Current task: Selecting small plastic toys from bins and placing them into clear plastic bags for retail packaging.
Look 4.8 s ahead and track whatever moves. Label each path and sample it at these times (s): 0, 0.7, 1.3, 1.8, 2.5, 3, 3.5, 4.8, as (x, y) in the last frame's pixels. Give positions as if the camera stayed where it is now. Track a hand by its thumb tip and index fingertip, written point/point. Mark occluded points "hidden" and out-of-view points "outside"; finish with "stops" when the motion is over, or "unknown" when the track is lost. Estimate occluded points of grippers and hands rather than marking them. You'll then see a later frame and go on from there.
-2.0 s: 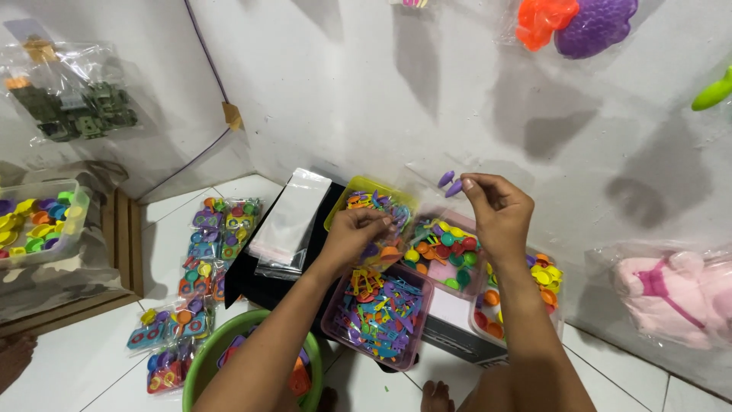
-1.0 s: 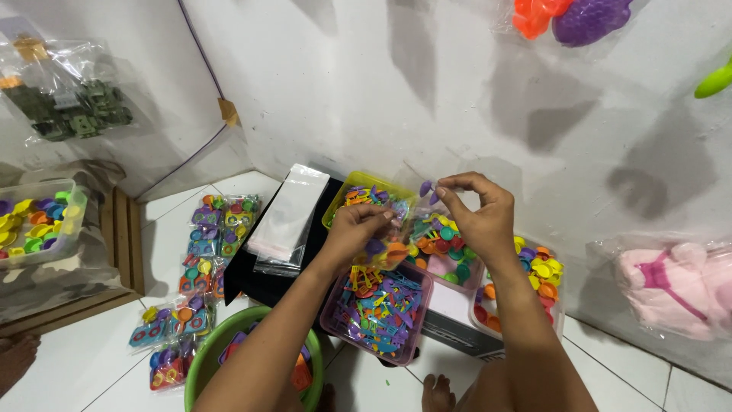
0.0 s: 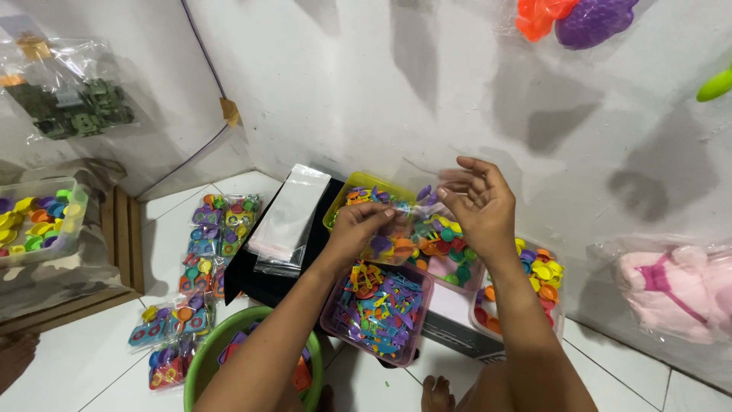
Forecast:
clear bag with yellow toy stove set: (403, 220) (405, 220) (408, 217) (400, 222) (423, 224) (426, 223) (431, 220) (423, 256)
small purple toy utensils: (428, 197) (428, 203) (411, 236) (403, 231) (423, 222) (429, 215) (429, 217) (426, 250)
left hand: (393, 212)/(396, 211) (395, 209)/(403, 203) (396, 203)/(403, 198) (385, 196)/(395, 190) (411, 232)/(406, 194) (425, 243)/(416, 207) (422, 231)/(417, 206) (404, 228)/(410, 228)
right hand: (440, 192)/(461, 159) (438, 194)/(457, 166) (431, 206)/(455, 160) (412, 232)/(413, 218) (434, 222)/(436, 216) (446, 215)/(446, 205) (442, 209)/(446, 198) (458, 236)/(474, 203)

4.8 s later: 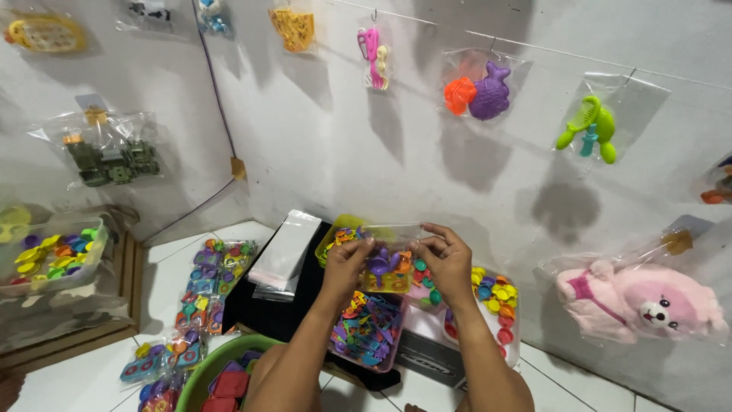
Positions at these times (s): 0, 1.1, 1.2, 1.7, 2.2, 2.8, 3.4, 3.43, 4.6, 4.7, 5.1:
clear bag with yellow toy stove set: (388, 263) (387, 261) (386, 260) (392, 263) (393, 260) (394, 267) (402, 269) (403, 268) (399, 242) (397, 241) (391, 239)
small purple toy utensils: (390, 259) (392, 263) (392, 263) (395, 263) (396, 261) (401, 258) (407, 255) (407, 254) (402, 227) (401, 228) (395, 225)
left hand: (374, 242)/(379, 244) (372, 245)/(367, 232) (372, 245)/(370, 234) (378, 253)/(378, 241) (375, 252)/(378, 242) (376, 253)/(376, 251) (401, 281)/(393, 250) (399, 279)/(391, 249) (387, 268)/(378, 237) (387, 265)/(379, 239) (381, 259)/(369, 237)
right hand: (412, 247)/(423, 225) (414, 253)/(416, 243) (411, 256)/(416, 243) (414, 254)/(415, 244) (412, 256)/(414, 245) (413, 254)/(416, 250) (429, 243)/(431, 239) (428, 243)/(431, 236) (415, 261)/(426, 230) stops

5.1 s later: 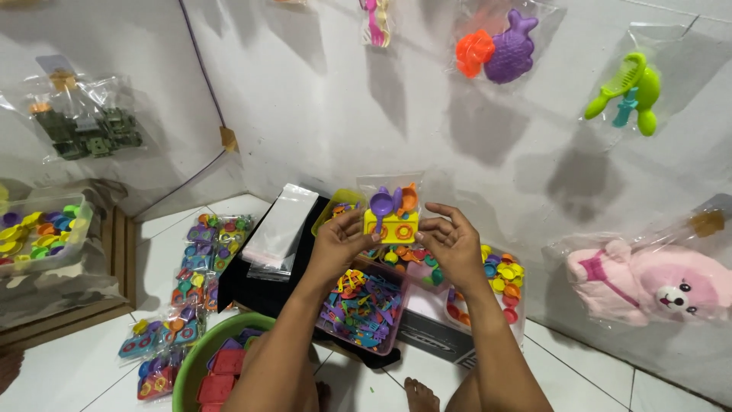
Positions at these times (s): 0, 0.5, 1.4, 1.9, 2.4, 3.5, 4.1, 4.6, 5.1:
clear bag with yellow toy stove set: (391, 213) (391, 212) (403, 220) (254, 187) (170, 273) (146, 347) (130, 342) stops
small purple toy utensils: (396, 198) (396, 198) (309, 181) (264, 172) (175, 264) hidden hidden hidden hidden
clear plastic bag: hidden hidden hidden hidden hidden hidden hidden (286, 269) (355, 234)
left hand: (381, 235)/(367, 211) (380, 234)/(367, 209) (377, 233)/(382, 219) (256, 217)/(243, 201) (164, 291)/(156, 288) (132, 374)/(127, 373) (279, 321)/(270, 278) (265, 290)/(270, 284) (348, 254)/(350, 212)
right hand: (417, 237)/(429, 204) (412, 240)/(422, 208) (424, 237)/(437, 208) (412, 244)/(412, 217) (389, 258)/(387, 242) (376, 281)/(373, 268) (359, 280)/(356, 268) (356, 279)/(351, 261) (370, 247)/(379, 215)

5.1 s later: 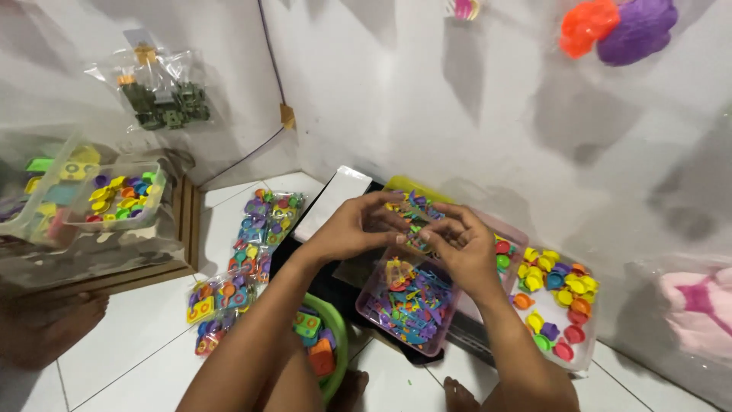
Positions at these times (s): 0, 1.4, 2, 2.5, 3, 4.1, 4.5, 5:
clear plastic bag: (409, 223) (389, 194) (395, 192) (383, 191) (401, 199) (441, 237) (433, 247) (433, 249)
orange toy stove: hidden hidden hidden (334, 333) (457, 207) (471, 191) (462, 199) (464, 201)
left hand: (401, 244)/(405, 199) (379, 194)/(379, 180) (385, 189)/(385, 174) (379, 183)/(372, 167) (391, 193)/(385, 179) (443, 229)/(442, 207) stops

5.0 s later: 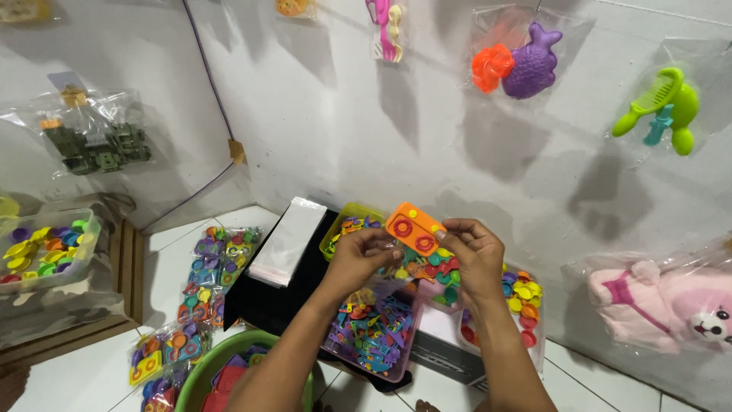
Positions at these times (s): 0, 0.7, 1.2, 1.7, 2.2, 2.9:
orange toy stove: (415, 229) (413, 239) (414, 244) (403, 237) (403, 238) (404, 261)
left hand: (399, 258)/(393, 237) (403, 254)/(402, 242) (399, 253)/(400, 242) (388, 236)/(391, 231) (385, 231)/(389, 231) (384, 230)/(395, 231)
right hand: (437, 236)/(446, 225) (432, 241)/(435, 227) (431, 244)/(434, 231) (425, 246)/(434, 216) (421, 256)/(428, 224) (422, 250)/(423, 238)

